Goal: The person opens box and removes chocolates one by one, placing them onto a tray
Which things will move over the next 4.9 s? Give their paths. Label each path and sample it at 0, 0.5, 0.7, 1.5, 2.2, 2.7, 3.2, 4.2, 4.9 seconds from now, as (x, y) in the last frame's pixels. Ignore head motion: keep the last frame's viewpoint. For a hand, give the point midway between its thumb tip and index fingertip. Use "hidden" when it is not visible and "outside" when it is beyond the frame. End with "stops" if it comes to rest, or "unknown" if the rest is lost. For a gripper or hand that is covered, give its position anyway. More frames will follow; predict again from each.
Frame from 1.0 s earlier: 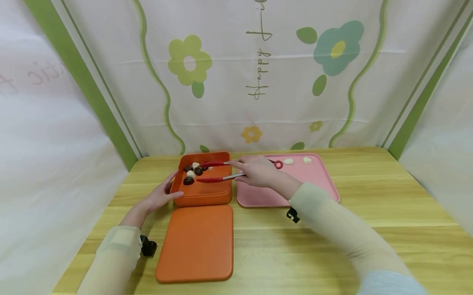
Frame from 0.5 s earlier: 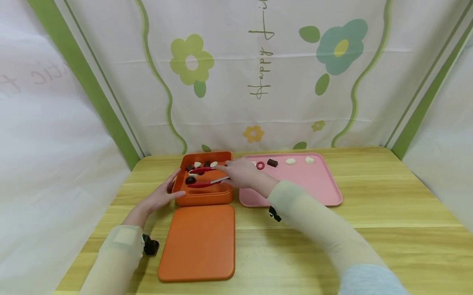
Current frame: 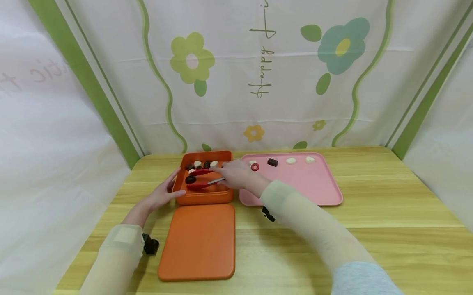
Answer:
red and steel tongs: (219, 175) (219, 175) (219, 174) (234, 170) (266, 167) (289, 172) (308, 177) (315, 178) (314, 179)
round dark chocolate: (191, 179) (191, 179) (190, 179) (201, 171) (225, 165) (247, 169) (264, 169) (277, 172) (277, 175)
right hand: (213, 178) (212, 177) (213, 178) (229, 173) (264, 171) (290, 177) (306, 181) (313, 182) (313, 181)

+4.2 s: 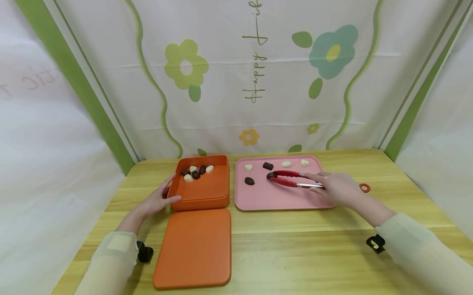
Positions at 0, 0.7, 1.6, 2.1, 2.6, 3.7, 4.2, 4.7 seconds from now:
red and steel tongs: (309, 180) (309, 181) (290, 172) (268, 167) (244, 169) (216, 174) stops
right hand: (307, 185) (307, 184) (289, 176) (264, 171) (241, 172) (210, 177) stops

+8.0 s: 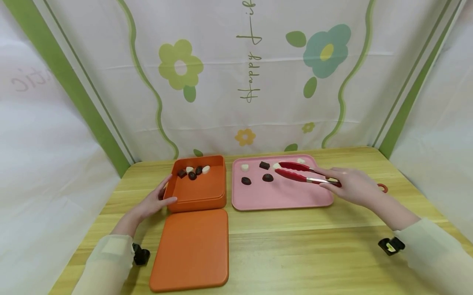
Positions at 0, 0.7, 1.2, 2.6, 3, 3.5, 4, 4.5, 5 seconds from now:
red and steel tongs: (321, 176) (328, 178) (329, 179) (290, 163) (271, 161) (247, 162) (228, 168) (220, 170) (219, 171)
white heart-shaped chocolate: (277, 166) (286, 174) stops
right hand: (318, 180) (325, 182) (325, 182) (287, 168) (269, 165) (243, 165) (223, 171) (215, 173) (213, 175)

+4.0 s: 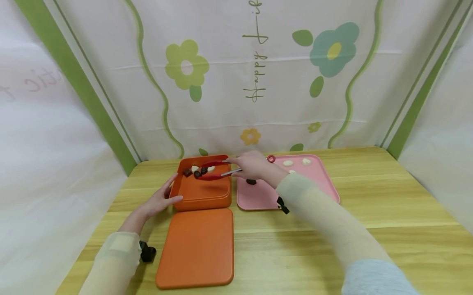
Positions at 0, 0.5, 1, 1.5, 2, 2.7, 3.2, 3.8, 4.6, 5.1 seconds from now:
red and steel tongs: (233, 167) (225, 170) (224, 171) (222, 170) (222, 171) (233, 169) (251, 166) (291, 170) (331, 185) (353, 180)
round dark chocolate: (197, 175) (197, 175) (196, 176) (196, 176) (196, 176) (198, 173) (210, 167) (248, 165) (285, 173) (305, 168)
right hand: (228, 170) (220, 173) (219, 174) (218, 174) (218, 174) (227, 172) (247, 169) (290, 174) (330, 189) (352, 186)

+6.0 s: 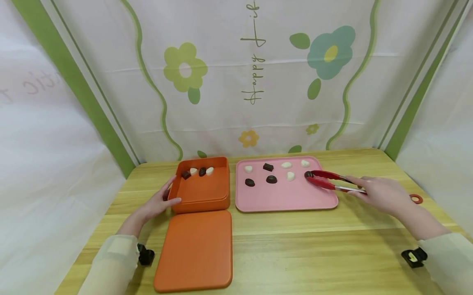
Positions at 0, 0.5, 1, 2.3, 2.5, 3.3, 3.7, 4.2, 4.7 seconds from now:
red and steel tongs: (353, 185) (350, 178) (315, 168) (247, 162) (239, 163) (231, 164) (229, 164) (229, 165) (236, 166)
right hand: (349, 189) (348, 182) (314, 172) (242, 165) (235, 166) (227, 168) stops

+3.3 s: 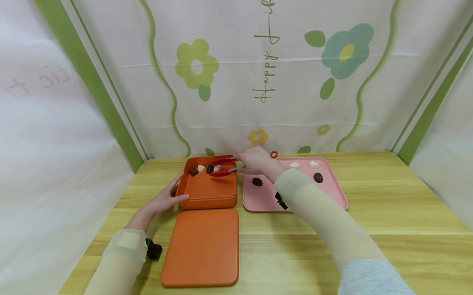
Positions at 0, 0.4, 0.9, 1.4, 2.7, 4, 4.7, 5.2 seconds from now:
red and steel tongs: (239, 163) (238, 163) (238, 164) (244, 165) (280, 168) (304, 197) (301, 199) (304, 196)
white oval chocolate: (217, 168) (217, 168) (215, 169) (216, 169) (239, 165) (262, 193) stops
right hand: (236, 167) (237, 167) (236, 169) (238, 168) (277, 172) (302, 201) (298, 202) (301, 199)

